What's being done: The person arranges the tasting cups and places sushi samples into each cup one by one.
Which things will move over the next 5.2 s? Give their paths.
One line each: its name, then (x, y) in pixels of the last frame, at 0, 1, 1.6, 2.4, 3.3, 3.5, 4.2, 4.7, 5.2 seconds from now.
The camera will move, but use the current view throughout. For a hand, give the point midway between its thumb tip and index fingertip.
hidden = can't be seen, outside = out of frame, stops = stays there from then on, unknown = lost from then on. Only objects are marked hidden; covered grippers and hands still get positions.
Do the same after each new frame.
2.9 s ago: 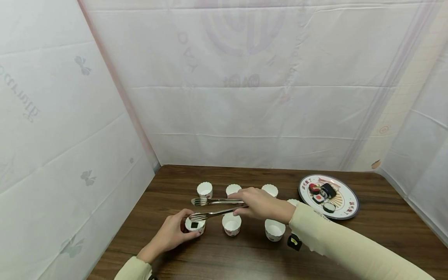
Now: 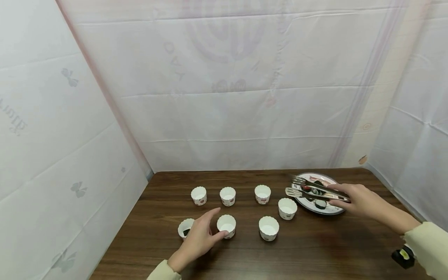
metal serving tongs: (319, 191) (338, 202) (346, 205) (347, 206) (346, 203) (345, 199) (324, 185) (302, 183) (282, 187)
white-topped sushi roll: (321, 205) (321, 205) (322, 201) (323, 199) (321, 197) (319, 193) (299, 180) (277, 180) (259, 185)
right hand: (323, 195) (345, 208) (353, 212) (355, 213) (354, 209) (353, 204) (331, 188) (307, 185) (287, 189)

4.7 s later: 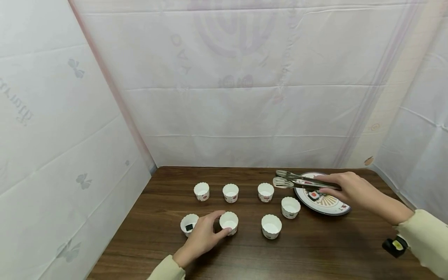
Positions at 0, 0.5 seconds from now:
metal serving tongs: (307, 183) (287, 187)
white-topped sushi roll: (281, 179) (263, 184)
right hand: (311, 185) (291, 189)

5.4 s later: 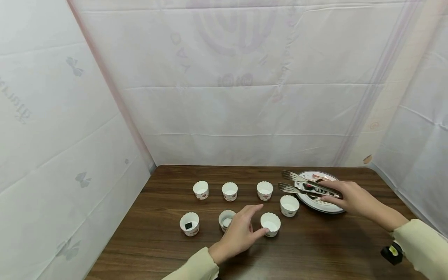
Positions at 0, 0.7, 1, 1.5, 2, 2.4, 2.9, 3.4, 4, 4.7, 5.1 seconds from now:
metal serving tongs: (312, 187) (324, 194) (327, 195) (331, 197) (332, 197) (332, 196) (334, 197) (337, 197) stops
right hand: (315, 191) (327, 198) (332, 200) (338, 202) (338, 202) (338, 202) (341, 203) (343, 202) stops

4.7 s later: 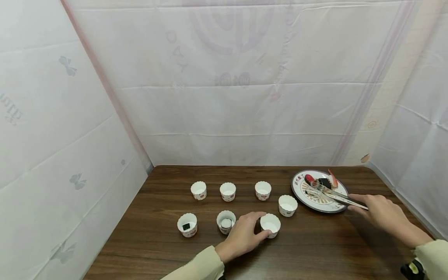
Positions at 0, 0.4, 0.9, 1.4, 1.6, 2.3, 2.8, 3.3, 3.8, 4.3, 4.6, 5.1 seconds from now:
metal serving tongs: (337, 197) (337, 197) (338, 197) (343, 193) (346, 190) (338, 193) (321, 206) (306, 216) stops
sushi roll with red center: (314, 187) (315, 187) (315, 187) (318, 185) (319, 182) (309, 184) (288, 199) (274, 213) (271, 216) (271, 217) (271, 226) (271, 226)
right hand: (344, 203) (345, 203) (346, 203) (351, 198) (354, 196) (345, 198) (328, 211) (315, 220) (311, 222) stops

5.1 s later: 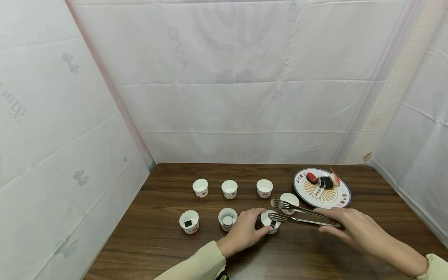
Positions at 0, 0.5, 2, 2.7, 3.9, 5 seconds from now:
metal serving tongs: (305, 216) (306, 215) (319, 193) (328, 185) (341, 185) (341, 184)
left hand: (264, 219) (264, 219) (232, 187) (201, 177) (194, 185) (195, 187)
right hand: (312, 221) (313, 220) (323, 198) (332, 189) (347, 189) (348, 189)

